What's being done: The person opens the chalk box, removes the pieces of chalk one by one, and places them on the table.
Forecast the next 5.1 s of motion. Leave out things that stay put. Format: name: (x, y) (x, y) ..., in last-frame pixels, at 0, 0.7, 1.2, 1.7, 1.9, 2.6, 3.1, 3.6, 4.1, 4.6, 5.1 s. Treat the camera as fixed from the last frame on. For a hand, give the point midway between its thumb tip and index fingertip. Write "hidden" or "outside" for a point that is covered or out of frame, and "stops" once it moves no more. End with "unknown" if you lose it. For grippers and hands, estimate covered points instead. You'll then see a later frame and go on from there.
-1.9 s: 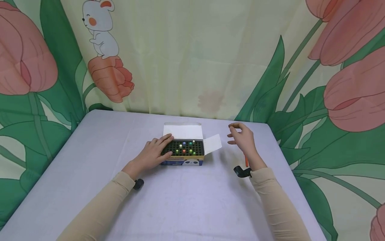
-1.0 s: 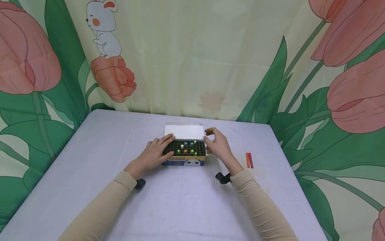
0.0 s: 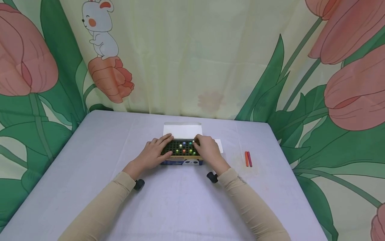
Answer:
pale yellow chalk stick: (194, 142) (194, 141) (194, 140) (195, 139) (194, 139) (196, 138) (196, 137) (198, 134) (202, 132) (212, 134) (221, 135)
right hand: (195, 144) (195, 143) (195, 141) (195, 140) (196, 140) (198, 136) (200, 133) (201, 130) (206, 125) (213, 124) (222, 125)

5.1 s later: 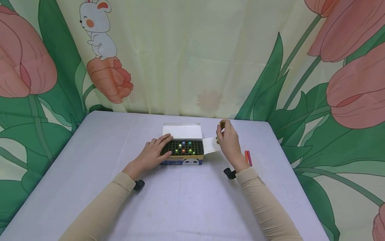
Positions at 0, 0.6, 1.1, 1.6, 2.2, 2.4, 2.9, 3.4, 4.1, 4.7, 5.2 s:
pale yellow chalk stick: (220, 135) (231, 139) (238, 143) (239, 149) (241, 152) hidden hidden hidden (243, 158) stops
right hand: (221, 125) (232, 134) (238, 143) (243, 149) (243, 152) (245, 152) (245, 152) (246, 153) (246, 135) (227, 116) (201, 123)

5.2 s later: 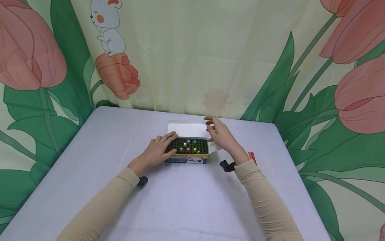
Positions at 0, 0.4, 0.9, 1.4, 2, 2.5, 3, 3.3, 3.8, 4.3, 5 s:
right hand: (207, 122) (198, 135) (194, 147) (195, 152) (194, 150) (194, 148) (194, 147) (194, 146) (194, 144) (196, 142) (199, 138)

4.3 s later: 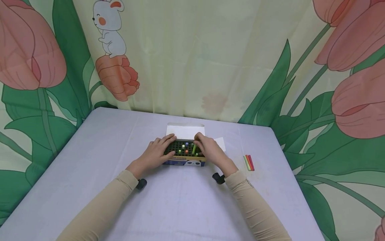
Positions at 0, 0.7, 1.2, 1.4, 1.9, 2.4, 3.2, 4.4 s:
yellow-green chalk stick: (194, 149) (195, 147) (203, 143) (209, 139) (230, 139) (233, 149) (235, 156) (243, 155)
right hand: (195, 144) (198, 140) (203, 132) (211, 129) (236, 128) (238, 140) (235, 150) (242, 157)

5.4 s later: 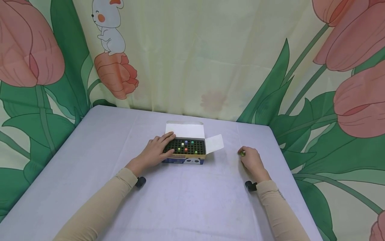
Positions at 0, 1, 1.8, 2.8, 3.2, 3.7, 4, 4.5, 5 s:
right hand: (243, 155) (228, 131) (197, 150) (197, 153) (197, 151) (197, 149) (198, 147) (199, 144) (201, 139)

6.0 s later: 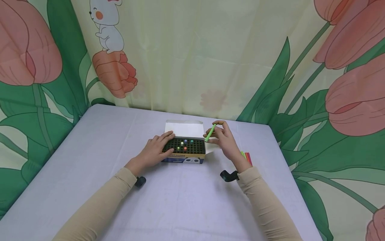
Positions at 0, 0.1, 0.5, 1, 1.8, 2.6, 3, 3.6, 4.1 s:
light green chalk stick: (210, 133) (212, 133) (219, 138) (231, 141) (237, 155) (242, 160) stops
right hand: (215, 125) (216, 125) (221, 129) (234, 133) (238, 146) (242, 151) (243, 152) (241, 154) (240, 154)

